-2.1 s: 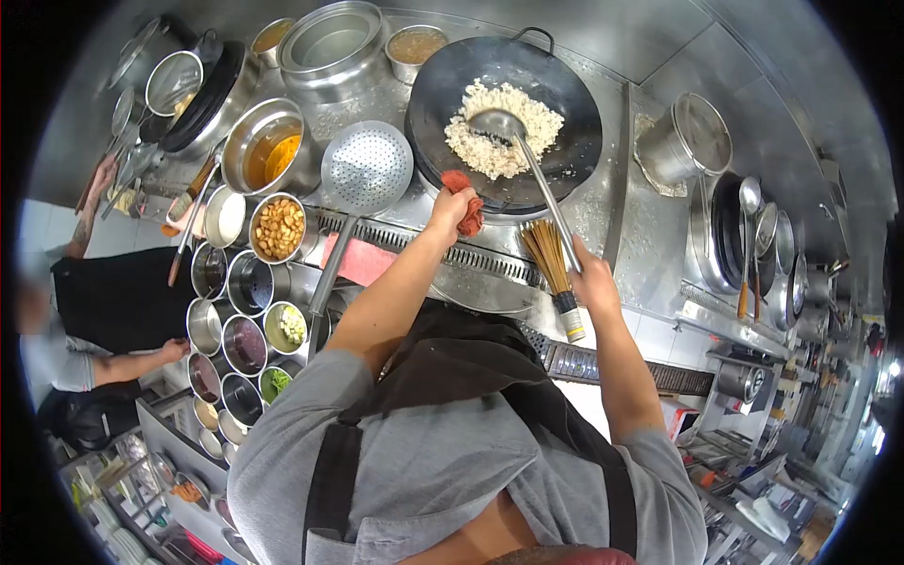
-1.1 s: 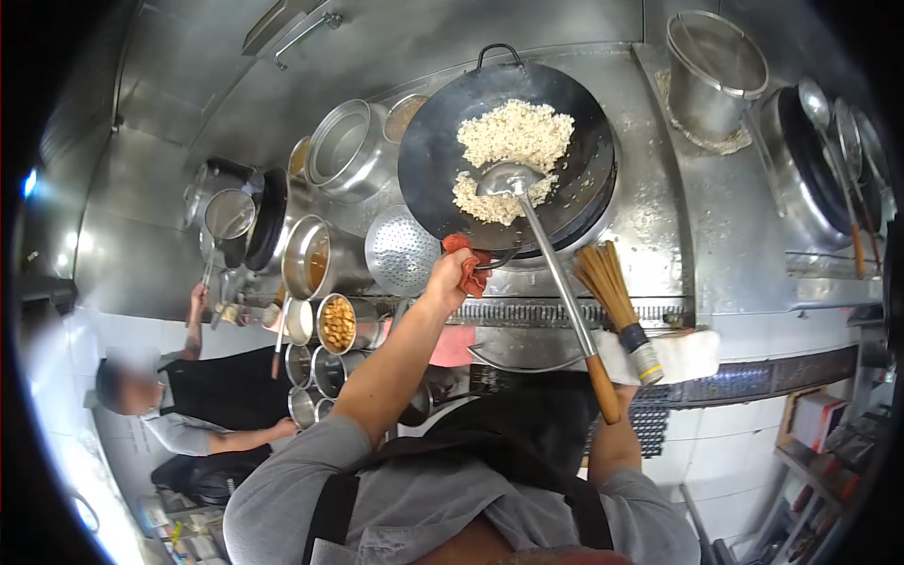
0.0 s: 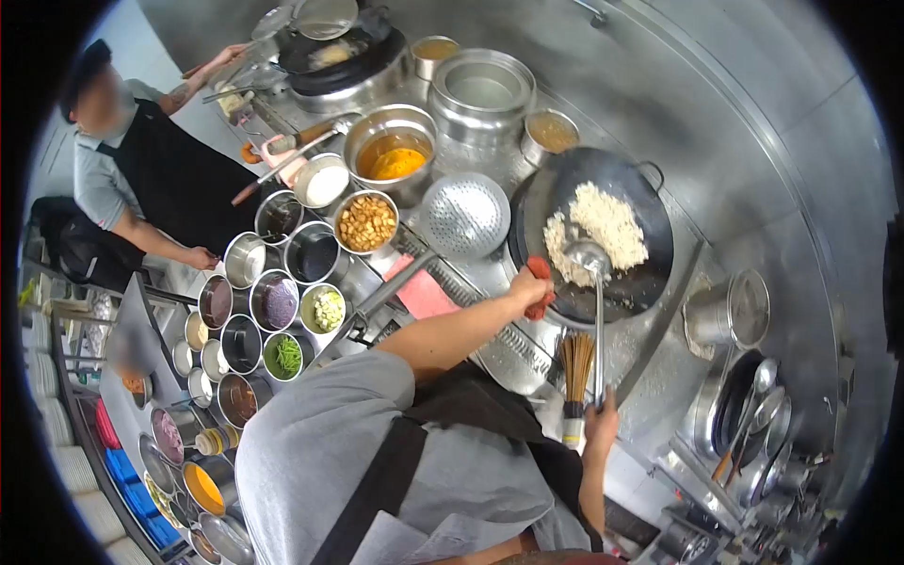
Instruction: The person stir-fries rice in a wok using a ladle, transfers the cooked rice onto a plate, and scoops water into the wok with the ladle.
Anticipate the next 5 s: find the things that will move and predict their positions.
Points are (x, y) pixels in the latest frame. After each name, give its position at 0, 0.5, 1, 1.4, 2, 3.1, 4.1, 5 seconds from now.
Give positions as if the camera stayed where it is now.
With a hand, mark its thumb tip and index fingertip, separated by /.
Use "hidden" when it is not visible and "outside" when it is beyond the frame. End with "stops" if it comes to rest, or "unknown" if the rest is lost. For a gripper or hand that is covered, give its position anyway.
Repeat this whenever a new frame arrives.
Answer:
black two-handled wok: (595, 236) (597, 234) (601, 239) (594, 272) (601, 255) (572, 274) (533, 542) outside
steel ladle with wooden handle: (599, 325) (623, 264) (638, 336) (630, 382) (627, 341) (564, 397) outside outside
red cloth: (540, 285) (538, 287) (540, 288) (538, 327) (537, 304) (487, 312) (506, 467) outside
fried rice: (600, 230) (597, 235) (606, 263) (590, 288) (586, 253) (569, 295) outside outside
left hand: (550, 284)/(547, 278) (547, 281)/(546, 280) (550, 282)/(548, 285) (551, 318)/(549, 318) (543, 309)/(541, 306) (500, 309)/(499, 303) (504, 473)/(513, 475) outside
right hand: (590, 402)/(609, 383) (602, 310)/(608, 300) (623, 409)/(640, 387) (644, 468)/(656, 444) (635, 411)/(646, 385) (564, 452)/(560, 428) outside/(414, 563) outside

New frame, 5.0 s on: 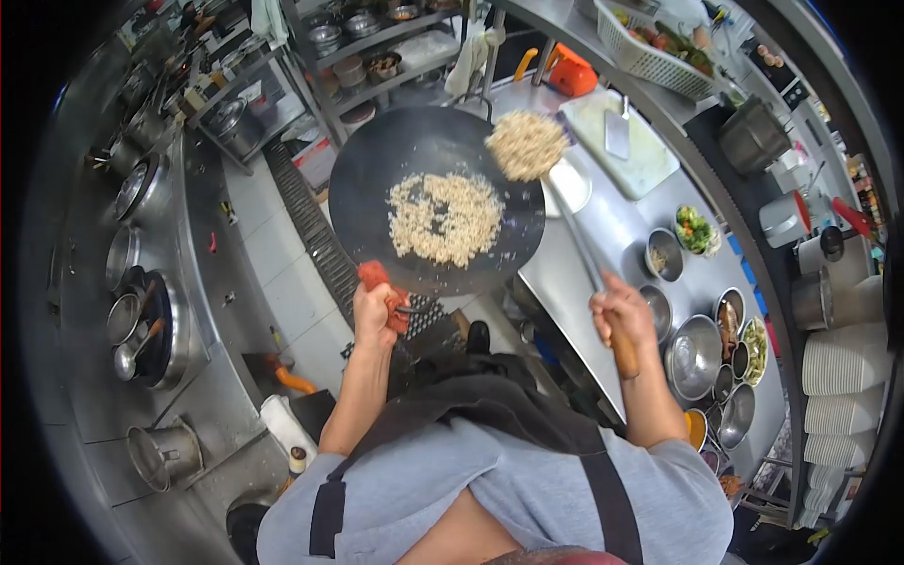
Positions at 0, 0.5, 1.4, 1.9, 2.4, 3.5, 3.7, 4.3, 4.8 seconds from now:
black two-handled wok: (436, 201) (431, 184) (453, 149) (465, 147) (461, 136) (471, 129) (470, 126) (482, 123) (465, 118)
steel ladle with wooden handle: (578, 240) (598, 232) (535, 221) (536, 158) (587, 184) (562, 200) (607, 208) (544, 155) (627, 205)
red cloth: (384, 294) (385, 277) (409, 238) (425, 237) (433, 213) (440, 215) (441, 201) (441, 205) (430, 194)
fried rice: (445, 218) (430, 202) (465, 155) (493, 160) (487, 158) (552, 173) (562, 180) stops
left hand: (390, 288)/(387, 283) (393, 269)/(389, 263) (415, 231)/(410, 221) (431, 230)/(421, 218) (439, 207)/(434, 207) (450, 208)/(435, 201) (451, 194)/(437, 190) (451, 198)/(433, 190) (440, 189)/(422, 180)
right hand: (600, 292)/(597, 267) (603, 293)/(613, 264) (604, 275)/(595, 249) (588, 217)/(583, 191) (644, 233)/(637, 211) (617, 248)/(611, 224) (661, 258)/(656, 236) (590, 211)/(587, 187) (676, 267)/(674, 244)

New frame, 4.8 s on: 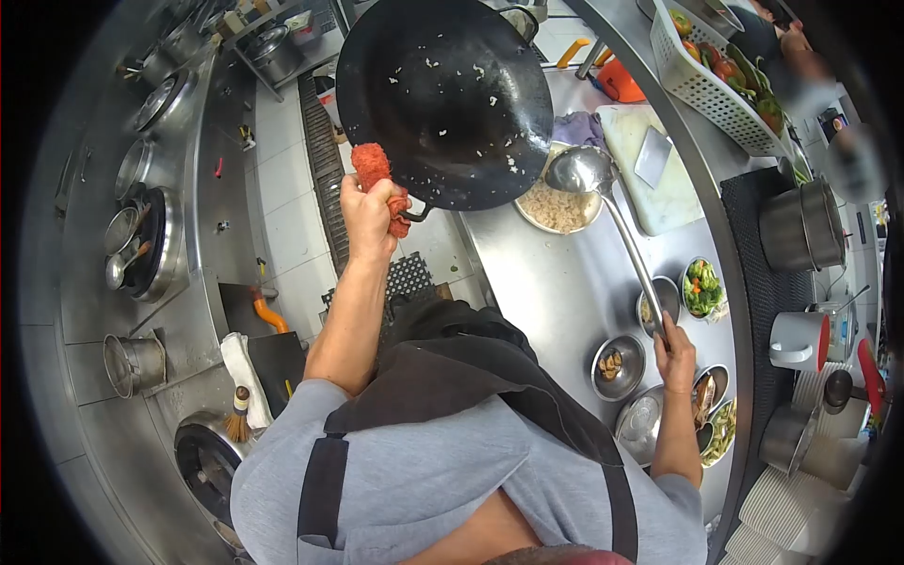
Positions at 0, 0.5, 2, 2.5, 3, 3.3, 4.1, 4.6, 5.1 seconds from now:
black two-handled wok: (444, 103) (437, 127) (427, 117) (426, 111) (382, 135) (330, 217) (239, 429) (230, 462) (229, 457)
steel ladle with wooden handle: (629, 244) (548, 205) (591, 222) (574, 212) (622, 229) (453, 241) (245, 351) (193, 417) (220, 516)
red cloth: (381, 185) (365, 226) (356, 213) (357, 208) (318, 235) (283, 320) (290, 496) (264, 477) (303, 498)
left hand: (393, 183)/(378, 167) (373, 224)/(361, 207) (367, 209)/(357, 193) (366, 203)/(356, 191) (321, 227)/(318, 223) (282, 310)/(282, 307) (282, 494)/(278, 495) (256, 477)/(257, 478) (290, 501)/(298, 495)
right hand: (660, 334)/(666, 308) (593, 291)/(595, 263) (629, 309)/(632, 283) (615, 292)/(615, 265) (629, 327)/(640, 304) (490, 344)/(499, 312) (325, 343)/(303, 334) (228, 380)/(215, 381) (203, 494)/(203, 499)

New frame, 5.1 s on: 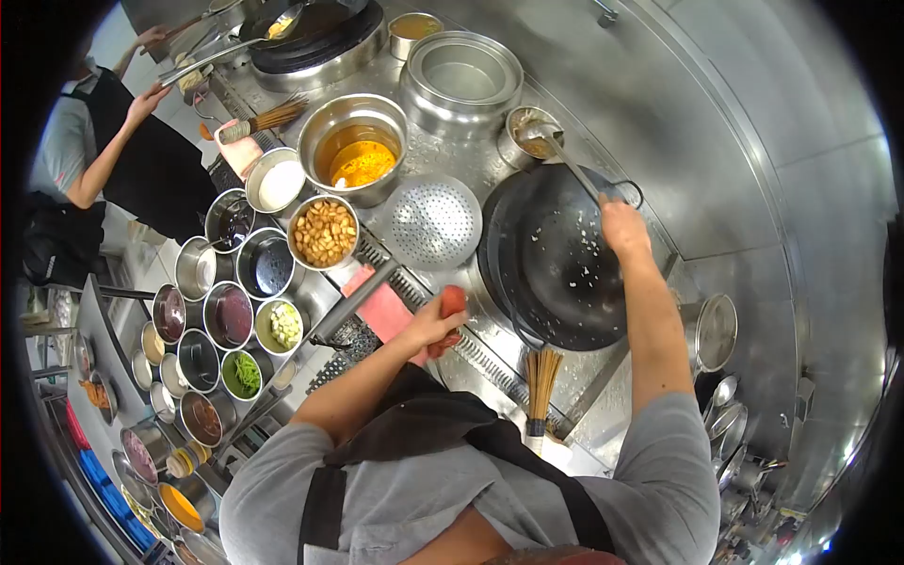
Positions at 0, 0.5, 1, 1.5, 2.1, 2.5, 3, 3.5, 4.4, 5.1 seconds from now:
steel ladle with wooden handle: (576, 172) (563, 150) (499, 95) (477, 121) (614, 264) (651, 359) (587, 388) (600, 333) (496, 121) (599, 343)
red cloth: (449, 316) (395, 298) (395, 299) (395, 298) (393, 293) (407, 321) (454, 374) (411, 314) (401, 309) (406, 323)
left hand: (466, 310)/(457, 305) (404, 308)/(394, 288) (404, 306)/(393, 289) (403, 306)/(392, 289) (404, 303)/(390, 283) (414, 311)/(416, 305) (441, 350)/(478, 346) (414, 332)/(405, 316) (405, 320)/(389, 296) (417, 338)/(389, 303)
right hand: (611, 215)/(610, 198) (579, 193)/(584, 176) (500, 119)/(503, 119) (497, 132)/(492, 139) (636, 303)/(617, 288) (636, 403)/(647, 381) (587, 460)/(598, 436) (575, 416)/(589, 395) (511, 135)/(507, 136) (613, 392)/(605, 366)

